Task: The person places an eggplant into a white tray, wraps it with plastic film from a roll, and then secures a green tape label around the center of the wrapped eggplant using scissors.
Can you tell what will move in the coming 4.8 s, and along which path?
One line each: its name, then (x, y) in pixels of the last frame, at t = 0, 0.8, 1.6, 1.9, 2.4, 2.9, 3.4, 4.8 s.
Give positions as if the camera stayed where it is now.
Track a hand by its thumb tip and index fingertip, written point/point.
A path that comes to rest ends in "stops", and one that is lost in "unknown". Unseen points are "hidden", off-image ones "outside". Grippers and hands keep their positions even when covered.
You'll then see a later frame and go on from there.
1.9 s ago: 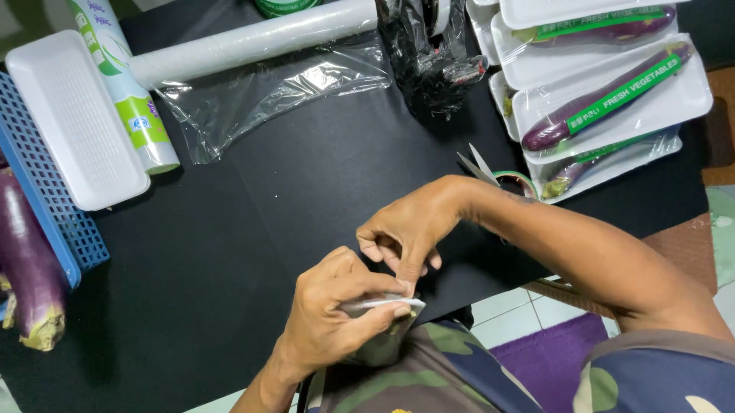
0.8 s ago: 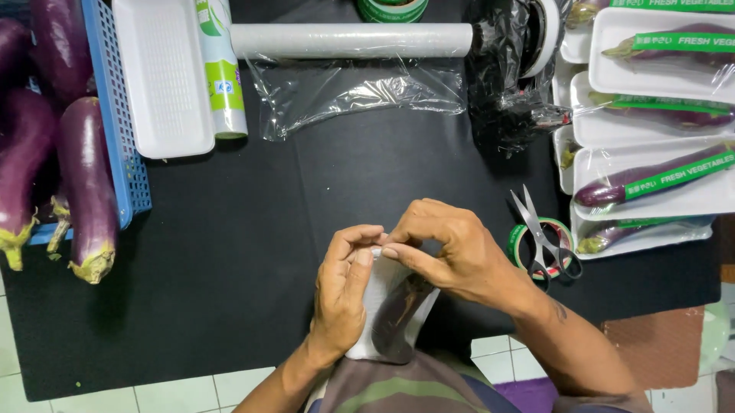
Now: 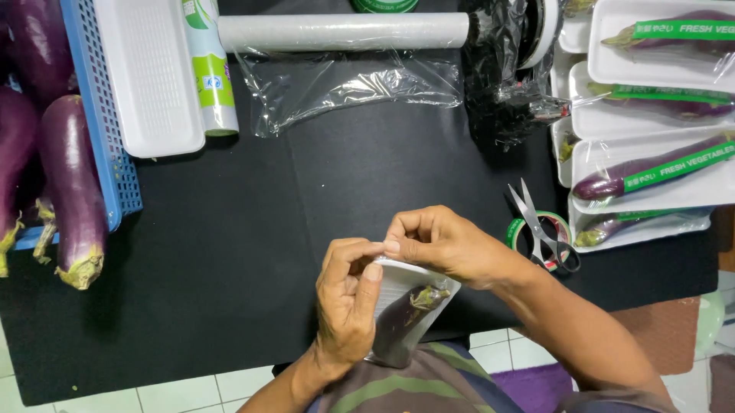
film-wrapped white tray with eggplant: (402, 313) (417, 315) (416, 307) (418, 310) (424, 317) (426, 323) (431, 321) (359, 251)
piece of clear tape: hidden (542, 88) (557, 117) (569, 139) (431, 256) (428, 275) (415, 276) hidden
left hand: (372, 267)/(383, 248) (399, 258)/(408, 263) (395, 252)/(404, 257) (402, 258)/(410, 262) (399, 267)/(421, 271) (406, 273)/(414, 281) (406, 278)/(412, 253) (298, 186)/(295, 197)
right hand: (384, 245)/(395, 261) (553, 91)/(547, 100) (556, 116)/(553, 133) (565, 139)/(566, 149) (438, 263)/(407, 260) (431, 280)/(428, 281) (421, 283)/(427, 275) (399, 258)/(385, 259)

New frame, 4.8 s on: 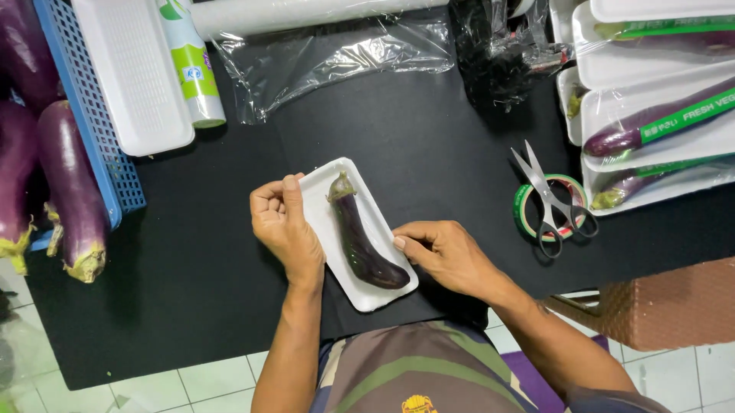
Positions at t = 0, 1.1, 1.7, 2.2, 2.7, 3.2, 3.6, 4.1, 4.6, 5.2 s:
film-wrapped white tray with eggplant: (356, 235) (376, 237) (354, 215) (361, 211) (360, 212) (356, 214) (359, 211) (355, 211) (362, 216) (360, 230)
left hand: (288, 175)/(287, 186) (321, 280)/(342, 238) (362, 186)/(398, 195) (380, 199)/(408, 199) (363, 209)/(411, 212) (347, 195)/(414, 216) (348, 187)/(412, 208) (347, 196)/(413, 209) (361, 201)/(417, 206) (361, 197)/(405, 239)
right hand: (397, 239)/(384, 242) (435, 190)/(408, 172) (384, 155)/(373, 149) (391, 144)/(376, 134) (401, 125)/(403, 135) (387, 146)/(389, 148) (386, 145)/(390, 148) (387, 158)/(399, 161) (385, 150)/(398, 155) (398, 140)/(401, 152)

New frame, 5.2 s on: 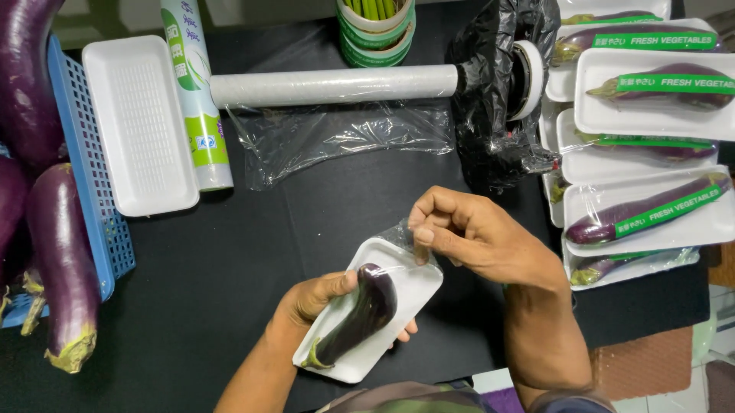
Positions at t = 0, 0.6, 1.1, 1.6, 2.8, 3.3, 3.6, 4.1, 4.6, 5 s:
film-wrapped white tray with eggplant: (367, 310) (368, 307) (370, 307) (372, 306) (404, 363) (399, 370) (397, 374) (388, 363) (406, 383) (437, 404)
piece of clear tape: hidden hidden hidden hidden hidden hidden (551, 138) (543, 183) (466, 280) (412, 370)
left hand: (366, 271)/(405, 311) (367, 263)/(405, 309) (360, 273)/(413, 309) (374, 269)/(410, 311) (406, 344)/(390, 308) (382, 325)/(383, 325) (357, 321)/(384, 324) (349, 310)/(375, 317) (363, 340)/(392, 346) (399, 375)/(397, 376)
right hand: (411, 231)/(413, 240) (415, 231)/(426, 242) (397, 236)/(386, 202) (390, 228)/(399, 238) (369, 307)/(399, 315) (476, 295)/(445, 285) (566, 145)/(548, 141) (541, 186)/(536, 194) (478, 285)/(472, 291) (411, 375)/(431, 370)

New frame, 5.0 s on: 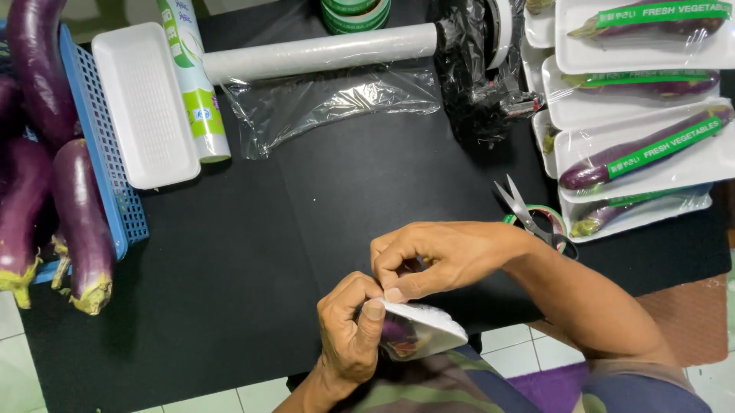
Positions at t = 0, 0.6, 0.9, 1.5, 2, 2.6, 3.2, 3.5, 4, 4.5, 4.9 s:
film-wrapped white tray with eggplant: (416, 329) (411, 329) (393, 314) (383, 302) (389, 312) (389, 314) (400, 337) (411, 343) (375, 304) (342, 251) (368, 250)
piece of clear tape: hidden hidden (529, 76) (518, 122) (514, 115) (515, 115) (440, 304) (438, 327) hidden hidden hidden
left hand: (376, 301)/(383, 313) (373, 294)/(396, 285) (353, 266)/(382, 281) (372, 270)/(370, 265) (370, 270)/(373, 283) (370, 274)/(374, 286) (377, 314)/(392, 314) (393, 327)/(401, 320) (335, 258)/(354, 269) (258, 224)/(288, 219) (282, 230)/(307, 223)
right hand: (387, 300)/(411, 301) (390, 299)/(399, 298) (540, 81)/(536, 81) (518, 127)/(519, 137) (516, 115)/(516, 129) (517, 115)/(517, 130) (447, 302)/(457, 315) (442, 336)/(455, 325) (433, 254)/(389, 238) (407, 251)/(385, 250) (410, 204)/(424, 238)

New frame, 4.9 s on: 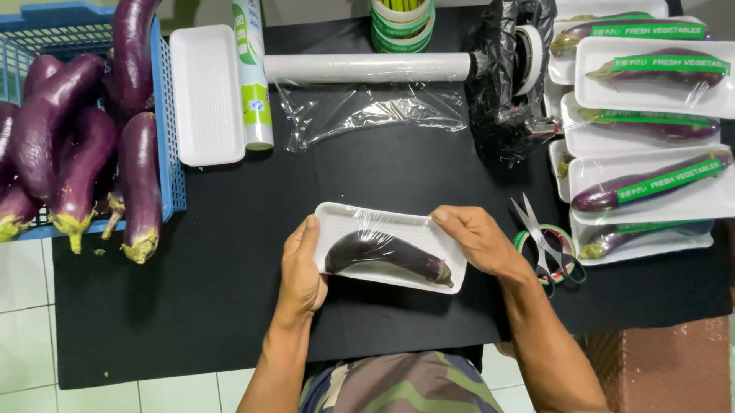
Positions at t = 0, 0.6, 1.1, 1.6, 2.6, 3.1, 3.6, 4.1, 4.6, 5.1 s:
film-wrapped white tray with eggplant: (388, 248) (387, 240) (390, 235) stops
piece of clear tape: hidden hidden hidden (534, 105) (548, 136) (469, 254) (442, 260) (440, 256) hidden hidden
left hand: (314, 216)/(337, 213) (316, 261)/(332, 247) (351, 264)/(334, 233) (520, 144)/(529, 92) (546, 130)/(531, 88) (472, 250)/(467, 244) (443, 251)/(432, 256) (438, 244)/(426, 246) (436, 235)/(423, 198) (525, 144)/(532, 89)
right hand: (435, 206)/(444, 239) (422, 271)/(427, 253) (480, 237)/(489, 212) (536, 108)/(535, 113) (546, 139)/(547, 152) (468, 256)/(464, 262) (446, 267)/(446, 255) (447, 258)/(463, 231) (456, 253)/(461, 236) (542, 111)/(538, 114)

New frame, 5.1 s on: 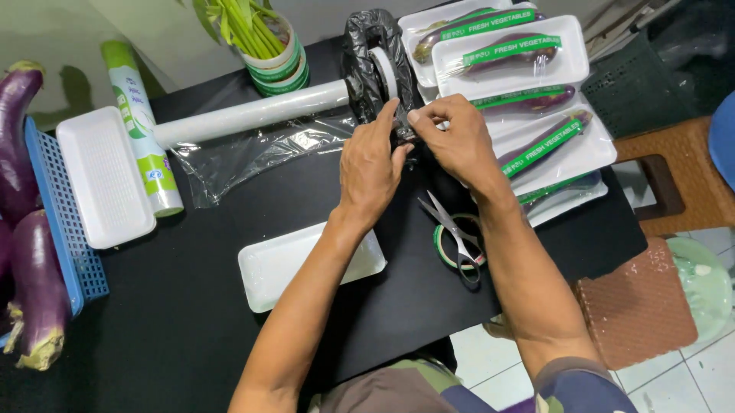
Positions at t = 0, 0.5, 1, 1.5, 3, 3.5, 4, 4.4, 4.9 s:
piece of clear tape: (409, 112) (418, 140) (423, 142) (344, 261) hidden hidden hidden hidden hidden
piece of clear tape: hidden hidden hidden hidden hidden hidden (420, 120) (427, 137) (296, 263)
left hand: (409, 148)/(394, 101) (408, 151)/(395, 101) (419, 133)/(396, 98) (340, 253)/(337, 259) (294, 251)/(295, 234) (344, 188)/(334, 157) (401, 149)/(391, 102) (425, 125)/(398, 96) (293, 257)/(293, 259)
right hand: (414, 116)/(413, 119) (421, 141)/(420, 149) (423, 144)/(427, 157) (350, 266)/(349, 264) (363, 277)/(367, 279) (440, 129)/(436, 121) (426, 127)/(431, 135) (428, 139)/(432, 146) (303, 269)/(301, 266)

